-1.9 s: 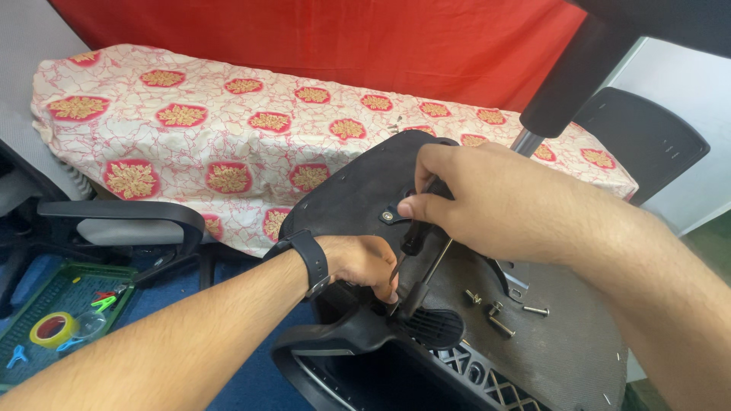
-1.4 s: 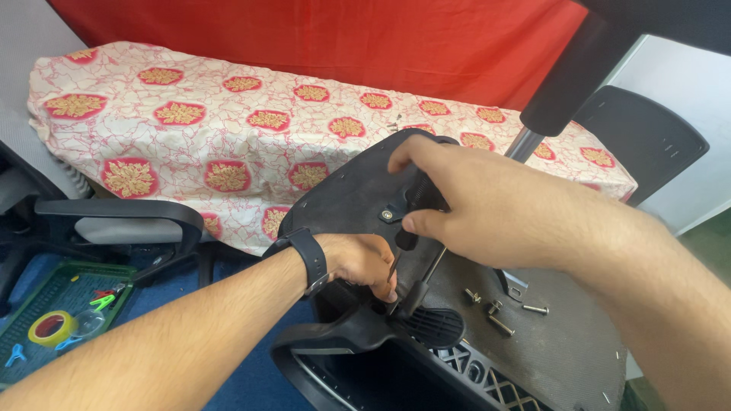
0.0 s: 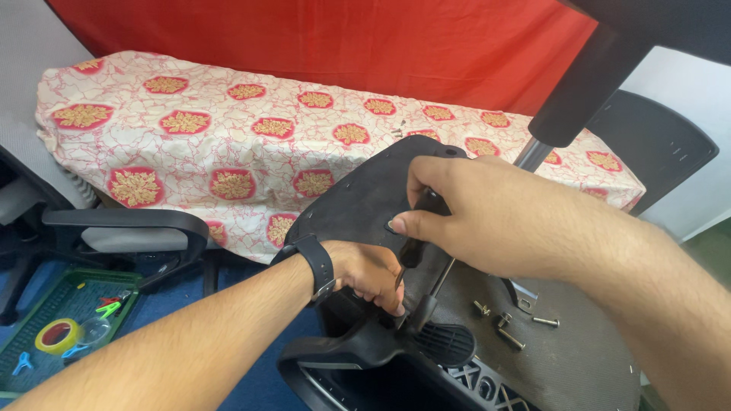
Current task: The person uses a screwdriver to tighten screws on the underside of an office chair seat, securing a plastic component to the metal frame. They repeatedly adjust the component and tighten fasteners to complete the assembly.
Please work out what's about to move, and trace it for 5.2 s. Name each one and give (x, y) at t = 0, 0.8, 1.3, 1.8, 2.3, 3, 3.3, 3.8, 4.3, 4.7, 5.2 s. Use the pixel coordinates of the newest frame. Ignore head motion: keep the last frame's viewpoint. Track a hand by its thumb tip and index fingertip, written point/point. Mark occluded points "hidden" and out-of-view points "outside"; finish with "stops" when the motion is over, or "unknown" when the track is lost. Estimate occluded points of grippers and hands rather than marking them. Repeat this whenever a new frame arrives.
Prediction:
right hand: (414, 228)/(438, 215) (408, 214)/(455, 201) (412, 252)/(408, 221) (421, 258)/(409, 247) (421, 257)/(410, 240) (415, 238)/(413, 210) (416, 253)/(406, 234) (415, 231)/(444, 229) (435, 254)/(418, 250) (415, 219)/(450, 214) (421, 243)/(418, 212)

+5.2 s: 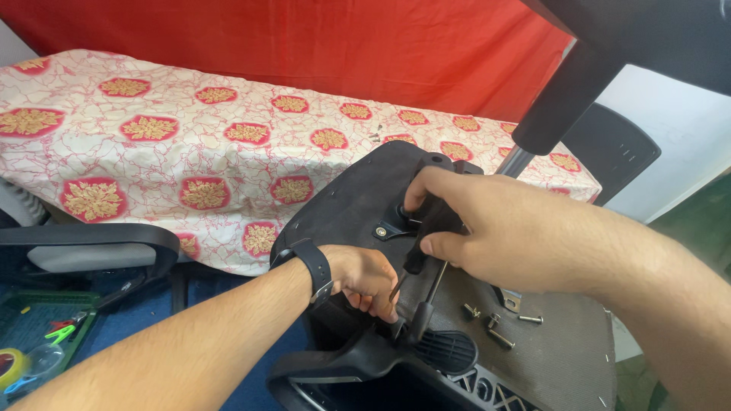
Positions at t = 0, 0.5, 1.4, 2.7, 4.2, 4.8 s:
black-handled screwdriver: (416, 258) (417, 266) (419, 263) (430, 261) (488, 232) (481, 310)
silver screw: hidden hidden hidden (394, 309) hidden (369, 288)
left hand: (390, 322)/(382, 314) (399, 321)/(389, 313) (394, 317)/(390, 312) (384, 295)/(398, 306) (370, 274)/(369, 274) (368, 320)/(382, 292)
right hand: (429, 250)/(422, 220) (436, 264)/(419, 249) (428, 249)/(427, 207) (477, 258)/(451, 255) (527, 229)/(516, 242) (493, 341)/(483, 331)

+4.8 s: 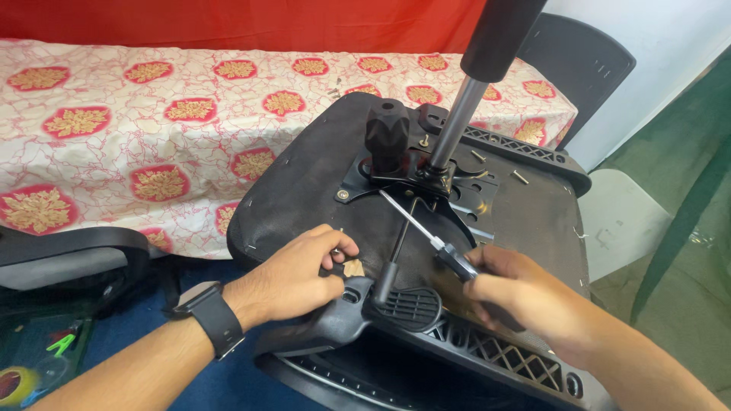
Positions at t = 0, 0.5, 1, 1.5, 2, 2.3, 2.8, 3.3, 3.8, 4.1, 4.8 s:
black-handled screwdriver: (453, 260) (468, 284) (460, 280) (454, 277) (450, 274) stops
black plastic armrest with lattice bar: (440, 336) (438, 328) (436, 325) (432, 321) (424, 311) stops
silver screw: (337, 253) (350, 237) (343, 233) (343, 226) (344, 221) (341, 234) (351, 245) (362, 255) stops
left hand: (338, 285)/(352, 255) (355, 340)/(353, 251) (355, 317)/(349, 251) (347, 317)/(348, 244) (347, 309)/(348, 236) (341, 272)/(349, 238) (344, 230)/(349, 231) (353, 242)/(350, 249) (358, 248)/(346, 252) (360, 251)/(350, 254) (351, 243)/(348, 243)
right hand: (466, 290)/(458, 281) (452, 354)/(460, 304) (445, 336)/(455, 300) (439, 335)/(454, 297) (433, 328)/(449, 286) (431, 329)/(452, 292) (430, 327)/(451, 294) stops

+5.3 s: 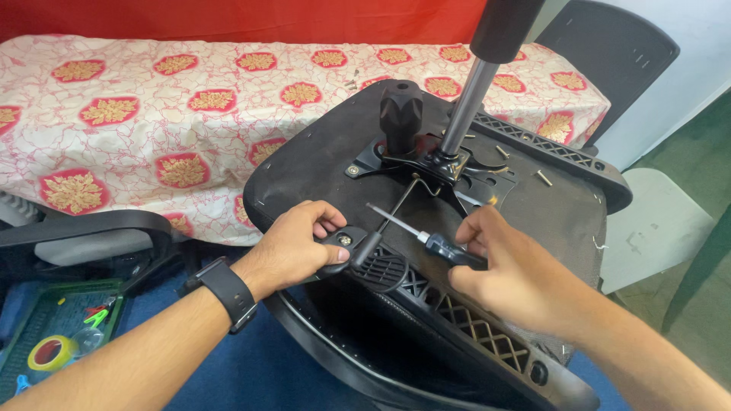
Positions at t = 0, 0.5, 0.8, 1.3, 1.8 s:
black-handled screwdriver: (443, 248) (438, 214) (434, 195) (412, 194) (400, 194)
left hand: (345, 258)/(341, 228) (348, 250)/(348, 227) (346, 280)/(347, 225) stops
right hand: (456, 274)/(465, 242) (455, 232)/(463, 216) (458, 205)/(461, 169) (423, 194)/(434, 162) (408, 194)/(422, 160)

